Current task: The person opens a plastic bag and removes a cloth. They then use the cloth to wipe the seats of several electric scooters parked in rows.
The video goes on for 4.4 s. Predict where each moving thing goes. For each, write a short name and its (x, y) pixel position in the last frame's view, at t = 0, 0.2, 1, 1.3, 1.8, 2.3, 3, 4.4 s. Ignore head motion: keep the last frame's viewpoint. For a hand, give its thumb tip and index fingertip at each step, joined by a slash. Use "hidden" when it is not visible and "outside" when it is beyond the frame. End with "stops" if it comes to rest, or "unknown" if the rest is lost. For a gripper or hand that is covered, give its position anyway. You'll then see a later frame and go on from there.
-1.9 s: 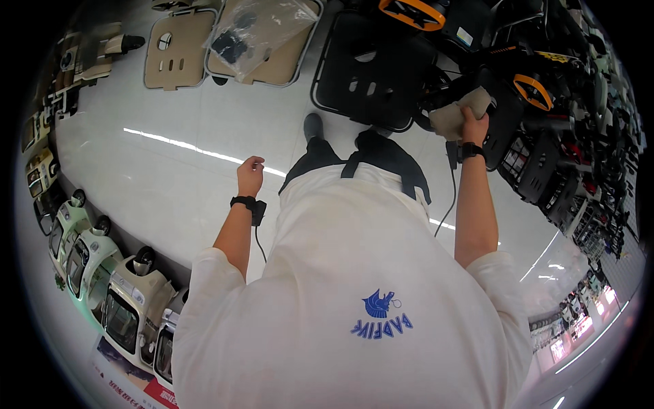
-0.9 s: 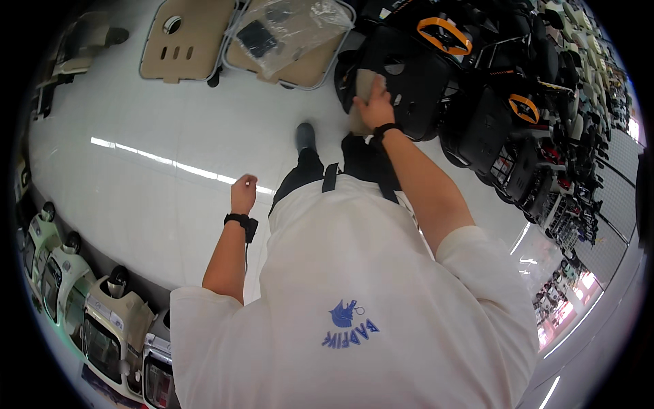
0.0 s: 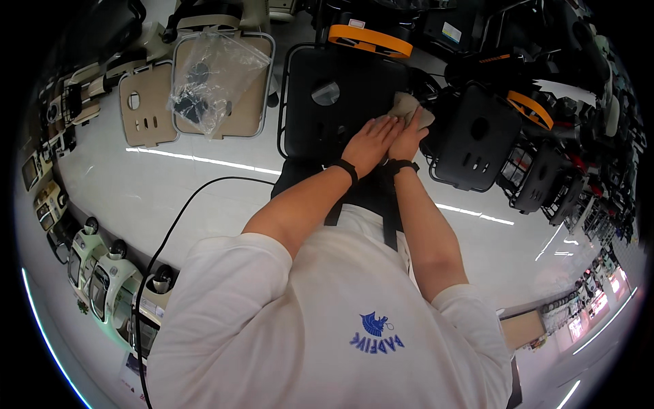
beige cleaning cloth: (409, 108) (405, 83) (301, 43) (329, 55) (347, 49) (404, 88) (386, 65) (291, 96)
left hand: (383, 142)/(397, 121) (368, 114)/(382, 91) (279, 98)/(284, 68) (313, 101)/(322, 72) (327, 98)/(335, 72) (372, 109)/(393, 94) (359, 120)/(375, 102) (265, 147)/(280, 129)
right hand: (397, 115)/(419, 105) (384, 86)/(411, 78) (284, 69)/(295, 45) (320, 72)/(332, 56) (334, 69)/(338, 48) (396, 90)/(407, 71) (377, 86)/(377, 64) (281, 117)/(284, 86)

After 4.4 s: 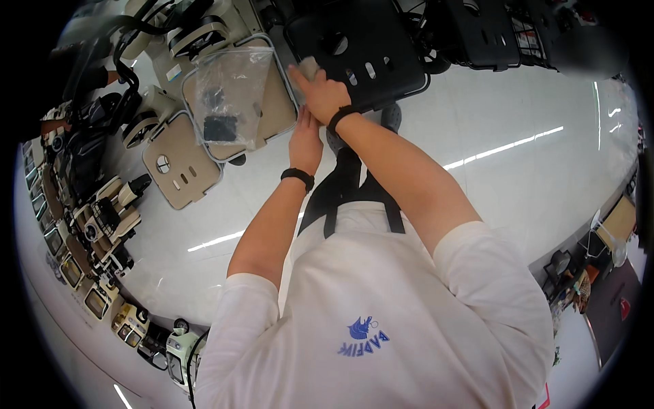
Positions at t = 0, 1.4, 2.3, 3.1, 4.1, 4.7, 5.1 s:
beige cleaning cloth: (307, 70) (465, 118) (492, 131) (515, 26) (487, 14) (487, 14) (498, 28)
black slotted scooter basket lid: (355, 53) (355, 53) (352, 42) outside outside outside outside
white scooter manual packet: hidden hidden hidden (384, 30) (324, 66) (261, 77) (261, 77)
left hand: (310, 131)/(314, 107) (372, 114)/(391, 111) (377, 90)/(408, 83) outside outside outside outside
right hand: (309, 93)/(295, 64) (445, 122)/(448, 106) (471, 128)/(475, 117) (459, 24)/(461, 4) (350, 79)/(336, 64) (295, 145)/(280, 137) (461, 38)/(484, 25)

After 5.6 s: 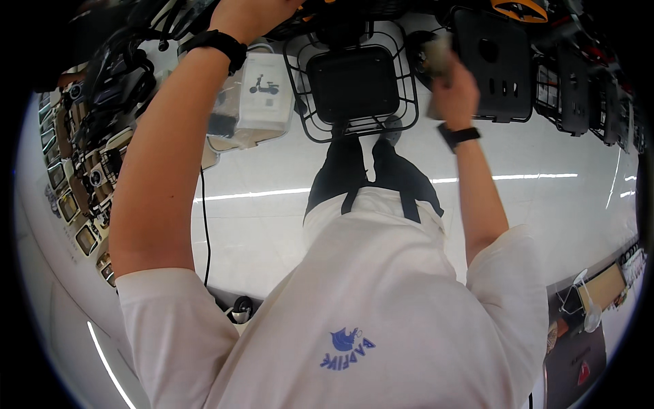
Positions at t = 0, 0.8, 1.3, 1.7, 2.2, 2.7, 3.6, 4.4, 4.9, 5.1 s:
beige cleaning cloth: (437, 66) hidden hidden hidden (209, 151) (285, 110) (174, 342) (553, 299) (521, 248) (521, 228)
black slotted scooter basket lid: (353, 6) (387, 20) (347, 78) stops
clear plastic bag with black parts: (227, 115) (227, 115) (227, 115) (228, 101) (176, 119) (220, 104) stops
left hand: outside (335, 26)/(314, 19) (249, 107)/(236, 97) (246, 120)/(230, 123) (198, 138)/(200, 135) (234, 125)/(207, 129) (356, 143)/(362, 129) (365, 144)/(367, 137) (357, 141)/(361, 133) (367, 128)/(372, 121)
right hand: (437, 76)/(445, 54) (264, 115)/(273, 97) (268, 108)/(302, 88) (286, 107)/(304, 91) (251, 121)/(255, 106) (343, 82)/(352, 74) (283, 255)/(233, 218) (414, 363)/(401, 342) (501, 200)/(507, 179) (511, 198)/(517, 188)

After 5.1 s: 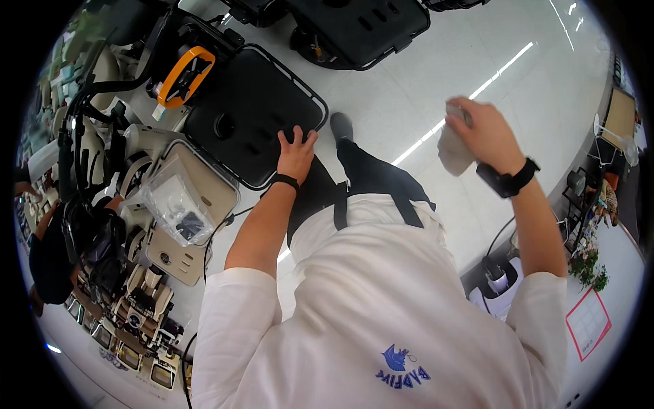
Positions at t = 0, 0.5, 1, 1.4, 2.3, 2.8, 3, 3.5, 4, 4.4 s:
beige cleaning cloth: (455, 143) (430, 170) (333, 131) (278, 96) (277, 156) (287, 100) (277, 85) (277, 160) (296, 106) (276, 164)
black slotted scooter basket lid: (255, 116) (262, 121) (205, 92) (173, 113) (199, 99) (197, 102) (186, 112) (197, 99) (205, 99) (204, 101)
left hand: (304, 150)/(305, 141) (301, 158)/(308, 123) (162, 142)/(153, 134) (140, 140)/(130, 148) (157, 129)/(139, 138) (161, 128)/(142, 138) (157, 130)/(138, 141) (163, 129)/(144, 137) (162, 131)/(149, 135) (161, 136)/(147, 139)
right hand: (450, 118)/(451, 105) (433, 145)/(436, 138) (325, 119)/(339, 99) (271, 103)/(280, 80) (287, 172)/(272, 158) (296, 104)/(285, 95) (290, 96)/(274, 90) (275, 152)/(281, 148) (294, 108)/(304, 99) (275, 150)/(277, 149)

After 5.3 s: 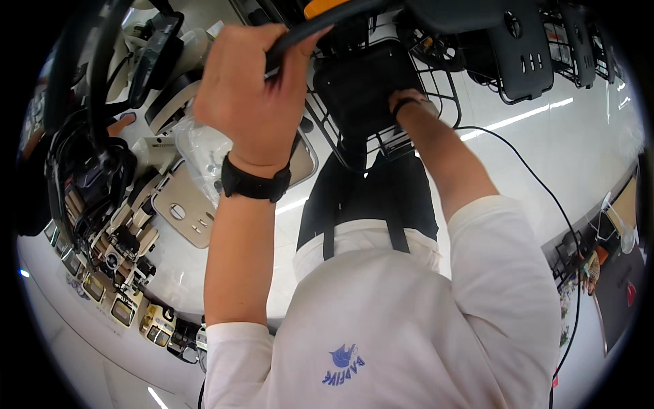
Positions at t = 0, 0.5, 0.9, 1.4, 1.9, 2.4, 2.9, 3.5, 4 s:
beige cleaning cloth: (424, 104) (363, 129) (427, 173) (454, 149) (450, 119) (451, 114) (477, 146) (468, 204) (450, 218)
black slotted scooter basket lid: (378, 10) (399, 50) (393, 87) (392, 57) (371, 41) (375, 40) (399, 40) (406, 63) (396, 94)
white scooter manual packet: (204, 151) (204, 151) (204, 151) (204, 151) (235, 142) (253, 161) (386, 99) hidden hidden
clear plastic bag with black parts: (204, 158) (204, 158) (204, 158) (232, 150) (240, 143) (255, 162) (382, 111) hidden hidden
left hand: (313, 28)/(281, 33) (314, 108)/(319, 91) (355, 164)/(360, 146) (228, 171)/(204, 166) (247, 166)/(223, 161) (263, 191)/(259, 171) (357, 119)/(360, 81) (357, 112)/(360, 92) (320, 146)/(326, 136)
right hand: (394, 100)/(398, 95) (372, 132)/(359, 121) (443, 163)/(420, 126) (492, 109)/(462, 100) (492, 75)/(473, 71) (487, 57)/(472, 59) (482, 78)/(462, 75) (470, 170)/(459, 130) (445, 187)/(443, 170)

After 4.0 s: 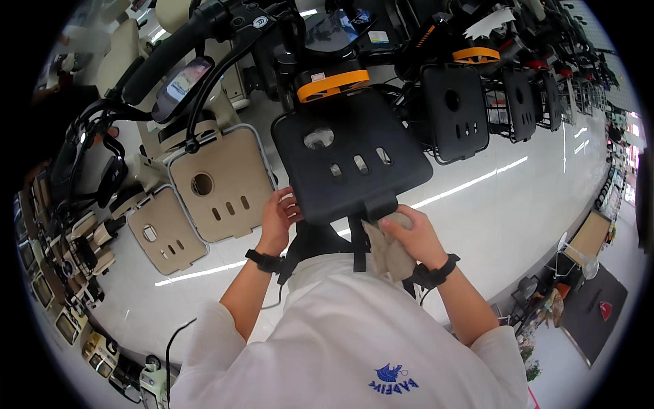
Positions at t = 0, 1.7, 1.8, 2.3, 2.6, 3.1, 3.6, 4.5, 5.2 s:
beige cleaning cloth: (388, 248) (352, 210) (360, 205) (373, 163) (366, 168) (274, 207) (214, 188) (225, 218) (214, 154)
left hand: (288, 193)/(293, 187) (307, 212)/(318, 187) (305, 214)/(317, 189) (297, 214)/(311, 189) (302, 215)/(318, 195) (242, 228)/(248, 215) (205, 205)/(208, 185) (219, 238)/(220, 222) (215, 178)/(205, 153)
right hand: (383, 223)/(382, 214) (353, 185)/(358, 193) (367, 181)/(367, 186) (355, 173)/(366, 153) (353, 183)/(362, 163) (275, 214)/(269, 191) (225, 211)/(211, 182) (239, 235)/(225, 220) (226, 156)/(204, 148)

